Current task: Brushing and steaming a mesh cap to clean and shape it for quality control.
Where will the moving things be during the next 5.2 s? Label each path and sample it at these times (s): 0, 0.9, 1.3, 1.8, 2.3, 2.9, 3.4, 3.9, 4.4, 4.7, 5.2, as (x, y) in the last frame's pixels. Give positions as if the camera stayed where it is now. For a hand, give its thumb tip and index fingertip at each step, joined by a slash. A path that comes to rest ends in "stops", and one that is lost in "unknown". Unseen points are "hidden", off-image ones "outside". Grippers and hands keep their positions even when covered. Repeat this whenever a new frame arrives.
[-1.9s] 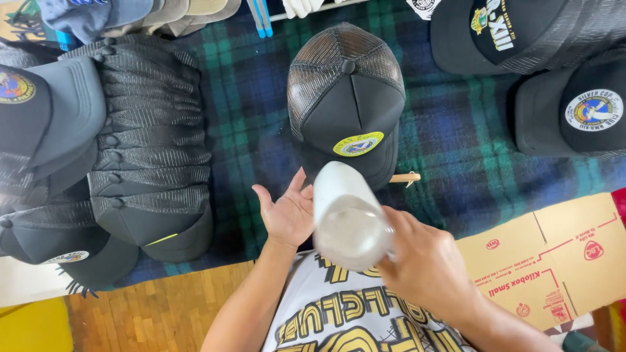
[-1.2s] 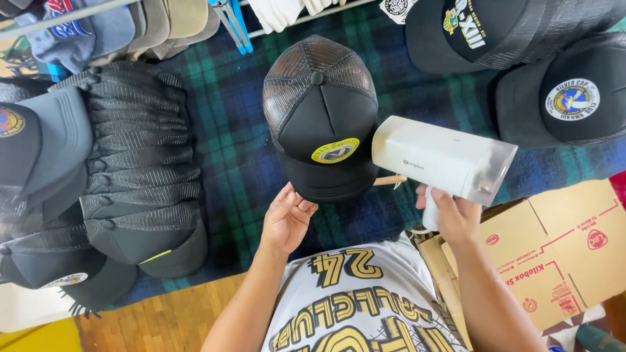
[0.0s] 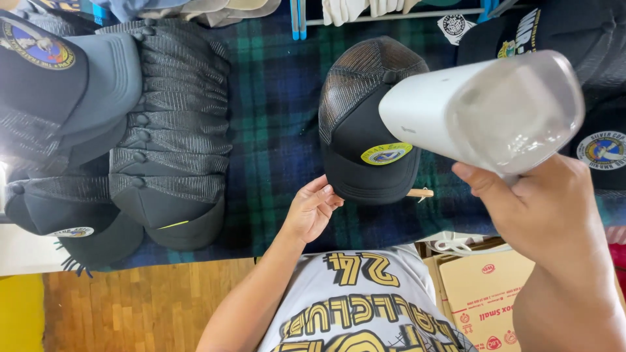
white handheld steamer: (474, 115) (307, 180) (459, 100) (498, 166) (461, 199) (326, 205) (413, 222) (478, 182) (505, 160) (496, 148) (493, 147)
left hand: (333, 188)/(340, 174) (328, 189)/(334, 184) (322, 185)/(340, 173) (333, 187)/(343, 176) (333, 187)/(339, 177) (282, 177)/(332, 177) (275, 176)/(326, 171) (277, 173)/(332, 166) (292, 172)/(334, 169) (325, 179)/(339, 174) (331, 176)/(332, 165)
right hand: (470, 170)/(491, 178) (329, 208)/(358, 179) (452, 157)/(489, 170) (499, 191)/(481, 179) (462, 229)/(459, 228) (349, 233)/(361, 206) (430, 257)/(439, 251) (477, 204)/(468, 211) (481, 186)/(483, 183) (481, 165)/(475, 167) (429, 179)/(424, 168)

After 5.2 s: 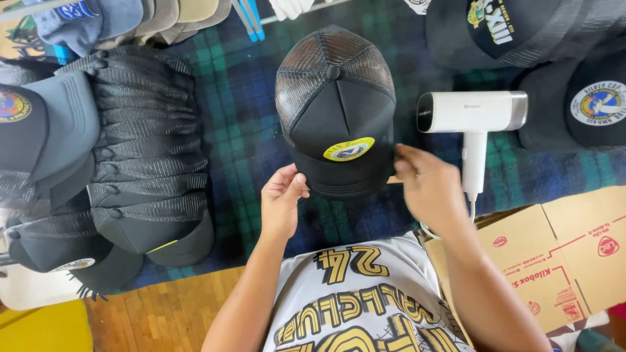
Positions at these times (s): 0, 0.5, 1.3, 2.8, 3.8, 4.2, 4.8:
wooden bristle brush: (393, 180) hidden hidden (398, 203) (346, 189) (302, 192) (362, 212)
left hand: (302, 176)/(302, 164) (311, 165)/(314, 165) (309, 170)/(308, 169) (309, 176)/(313, 174) (301, 174)/(309, 181) (244, 182)/(302, 179) (259, 177)/(310, 175)
right hand: (401, 164)/(394, 153) (373, 162)/(371, 149) (369, 167)/(375, 148) (414, 207)/(409, 202) (358, 203)/(369, 184) (326, 202)/(317, 195) (376, 214)/(375, 209)

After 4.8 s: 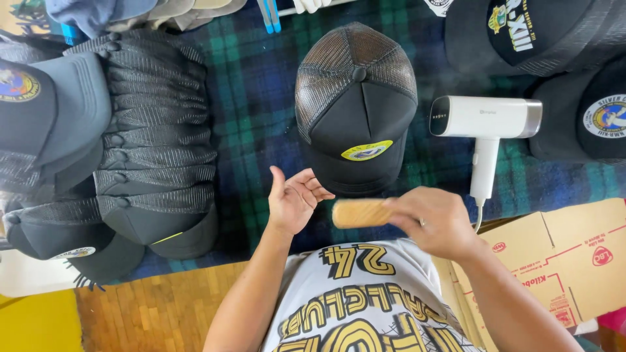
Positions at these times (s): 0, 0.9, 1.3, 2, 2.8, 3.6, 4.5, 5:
wooden bristle brush: (374, 212) (412, 63) (463, 89) (442, 169) (317, 216) (377, 205) stops
left hand: (269, 172)/(320, 172) (326, 182)/(332, 170) (327, 182)/(332, 171) (330, 180)/(331, 171) (254, 181)/(316, 173) (302, 160)/(299, 139) (318, 160)/(294, 122) (270, 112)/(287, 82)
right hand: (389, 215)/(388, 210) (427, 79)/(436, 70) (470, 123)/(472, 104) (453, 190)/(456, 176) (333, 220)/(334, 216) (414, 181)/(405, 184) (406, 162)/(401, 149) (440, 115)/(431, 86)

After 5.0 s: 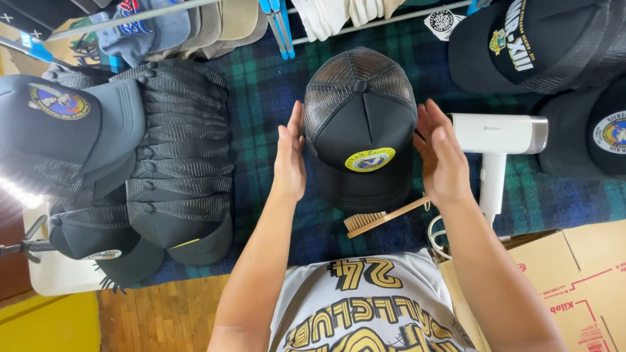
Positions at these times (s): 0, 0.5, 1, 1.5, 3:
black mesh cap with yellow round patch: (360, 127) (361, 126) (347, 146) (294, 111) (341, 147)
left hand: (280, 128)/(297, 102) (320, 122)/(301, 82) (266, 125)/(313, 110) (202, 109)/(225, 99) (268, 198)/(298, 164)
right hand: (440, 130)/(432, 104) (410, 120)/(416, 74) (422, 106)/(386, 92) (308, 224)/(383, 121) (407, 180)/(444, 102)

